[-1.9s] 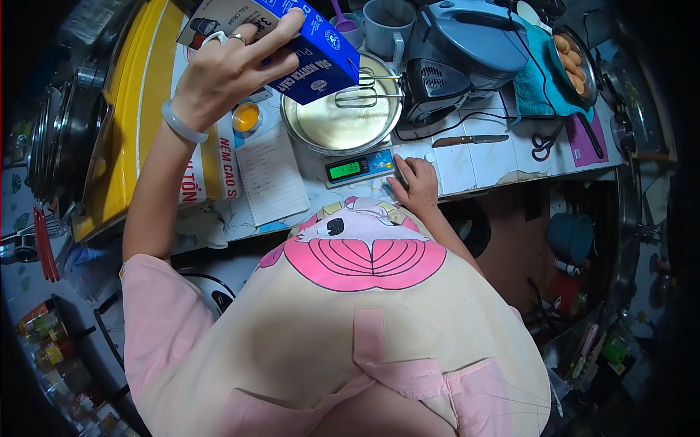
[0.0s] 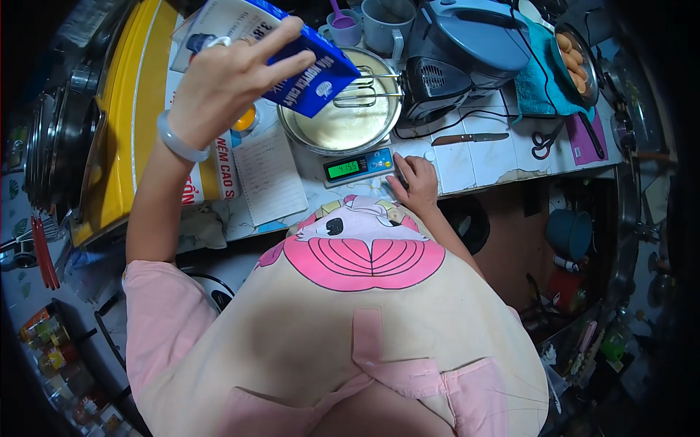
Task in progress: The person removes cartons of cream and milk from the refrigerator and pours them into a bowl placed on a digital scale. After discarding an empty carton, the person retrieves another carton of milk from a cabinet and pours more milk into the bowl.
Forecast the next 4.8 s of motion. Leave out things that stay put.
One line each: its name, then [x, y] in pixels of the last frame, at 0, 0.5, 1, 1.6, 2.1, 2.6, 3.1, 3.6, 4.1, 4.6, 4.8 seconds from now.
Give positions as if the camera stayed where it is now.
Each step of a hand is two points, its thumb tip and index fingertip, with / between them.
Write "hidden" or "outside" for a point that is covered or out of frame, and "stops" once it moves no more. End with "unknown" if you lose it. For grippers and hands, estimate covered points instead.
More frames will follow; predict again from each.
blue and white milk carton: [273, 55] [272, 60] [269, 65] [257, 73] [260, 83] [225, 113] [251, 153] [310, 179] [335, 182] [339, 198] [336, 199]
white plastic carton cap: [376, 184] [376, 184] [376, 184] [376, 184] [376, 184] [403, 170] [428, 158] [423, 162] [357, 228] [360, 238] [361, 241]
left hand: [258, 70]/[310, 59] [251, 70]/[305, 59] [252, 78]/[304, 67] [235, 86]/[273, 58] [250, 125]/[235, 73] [239, 167]/[222, 123] [249, 215]/[234, 158] [281, 238]/[271, 187] [304, 240]/[302, 192] [308, 251]/[307, 211] [306, 249]/[305, 214]

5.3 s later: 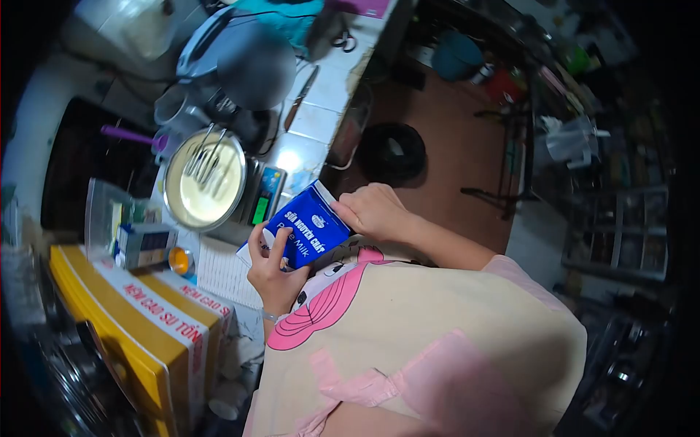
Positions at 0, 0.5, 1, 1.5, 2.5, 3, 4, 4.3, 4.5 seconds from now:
blue and white milk carton: [302, 229] [353, 195] [399, 158] [413, 168] [400, 145] stops
left hand: [300, 258]/[288, 230] [362, 212]/[364, 169] [436, 159]/[436, 120] [436, 145]/[422, 118] [396, 193]/[385, 178] [467, 183]/[464, 177] [626, 238]/[623, 249] [642, 231]/[637, 232] [645, 221]/[641, 221]
right hand: [333, 205]/[351, 214] [417, 171]/[420, 181] [466, 131]/[471, 144] [453, 148]/[456, 140] [428, 177]/[433, 176] [488, 227]/[487, 229] [613, 257]/[612, 262] [629, 240]/[626, 245] [633, 231]/[631, 234]

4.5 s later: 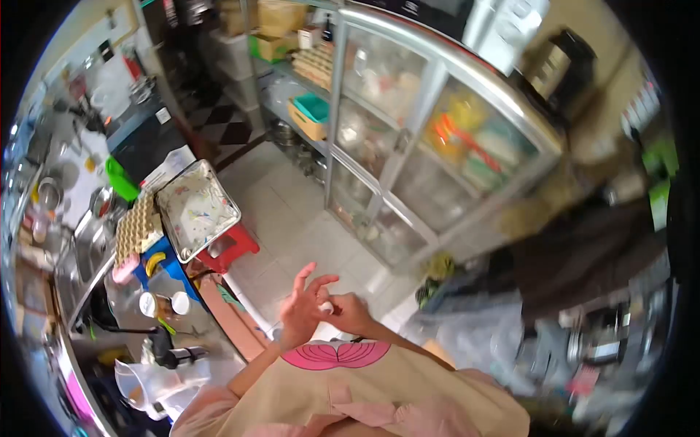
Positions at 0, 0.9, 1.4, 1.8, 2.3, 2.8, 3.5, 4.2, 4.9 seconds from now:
left hand: [291, 285]/[312, 258] [204, 100]/[208, 100] [194, 46]/[172, 39] [188, 147]/[152, 131] outside outside outside unknown
right hand: [314, 311]/[325, 309] [233, 120]/[232, 125] [233, 168]/[228, 179] [288, 276]/[285, 297] outside unknown

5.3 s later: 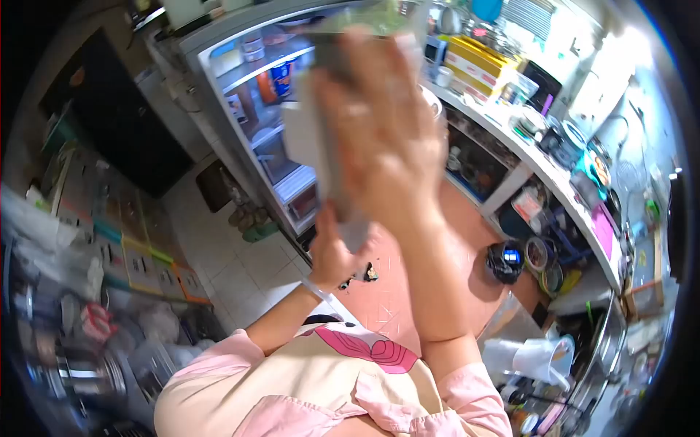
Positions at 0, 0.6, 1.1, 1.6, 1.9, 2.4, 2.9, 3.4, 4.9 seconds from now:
silver refrigerator door: [345, 131] [361, 133] hidden hidden hidden hidden hidden hidden hidden
left hand: [368, 238]/[334, 199] [351, 161]/[330, 151] outside outside unknown
right hand: [347, 128]/[336, 91] outside outside outside outside unknown

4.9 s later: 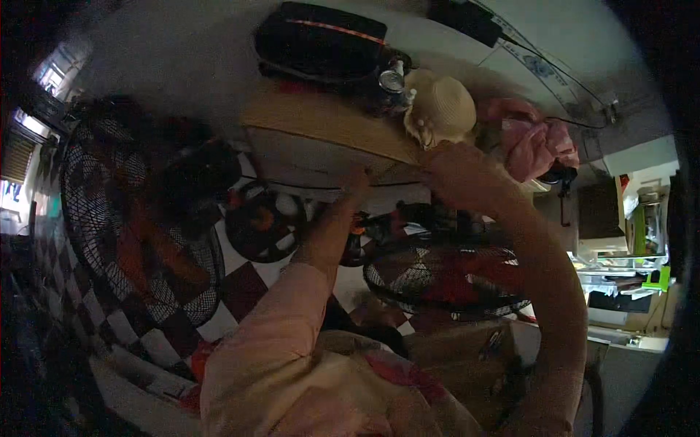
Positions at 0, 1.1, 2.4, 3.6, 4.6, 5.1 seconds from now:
white cabinet door: [317, 161] [311, 196] [307, 188] hidden hidden hidden
blue and white milk carton: hidden hidden hidden [548, 371] [589, 304] [602, 308]
left hand: [371, 174]/[362, 176] [328, 251]/[322, 249] [324, 242]/[318, 242] [409, 198]/[402, 189] [595, 300]/[595, 302] [600, 307]/[599, 308]
right hand: [432, 181]/[434, 176] [366, 152]/[371, 151] [350, 187]/[359, 179] [551, 379]/[560, 374] [589, 306]/[590, 310] [601, 308]/[601, 312]

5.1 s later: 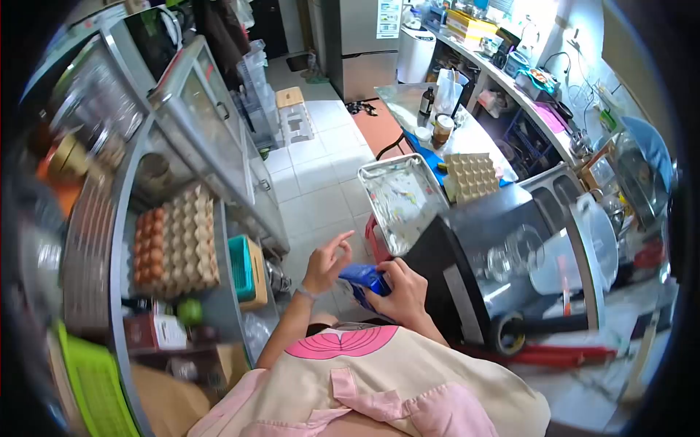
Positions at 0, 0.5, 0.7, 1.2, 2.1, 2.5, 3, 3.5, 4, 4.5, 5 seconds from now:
blue and white milk carton: [364, 284] [343, 105] [345, 83] [343, 34] [427, 16] [451, 27] [468, 32] [474, 35] stops
left hand: [356, 259]/[350, 237] [347, 125]/[342, 95] [346, 101]/[348, 81] [346, 43]/[339, 33] [423, 23]/[430, 17] [452, 32]/[449, 27] [467, 37]/[466, 35] [474, 41]/[473, 37] stops
right hand: [368, 289]/[380, 271] [339, 95]/[354, 92] [344, 71]/[357, 71] [347, 30]/[355, 38] [422, 13]/[429, 15] [451, 25]/[455, 27] [469, 31]/[471, 31] [476, 34]/[477, 34] stops

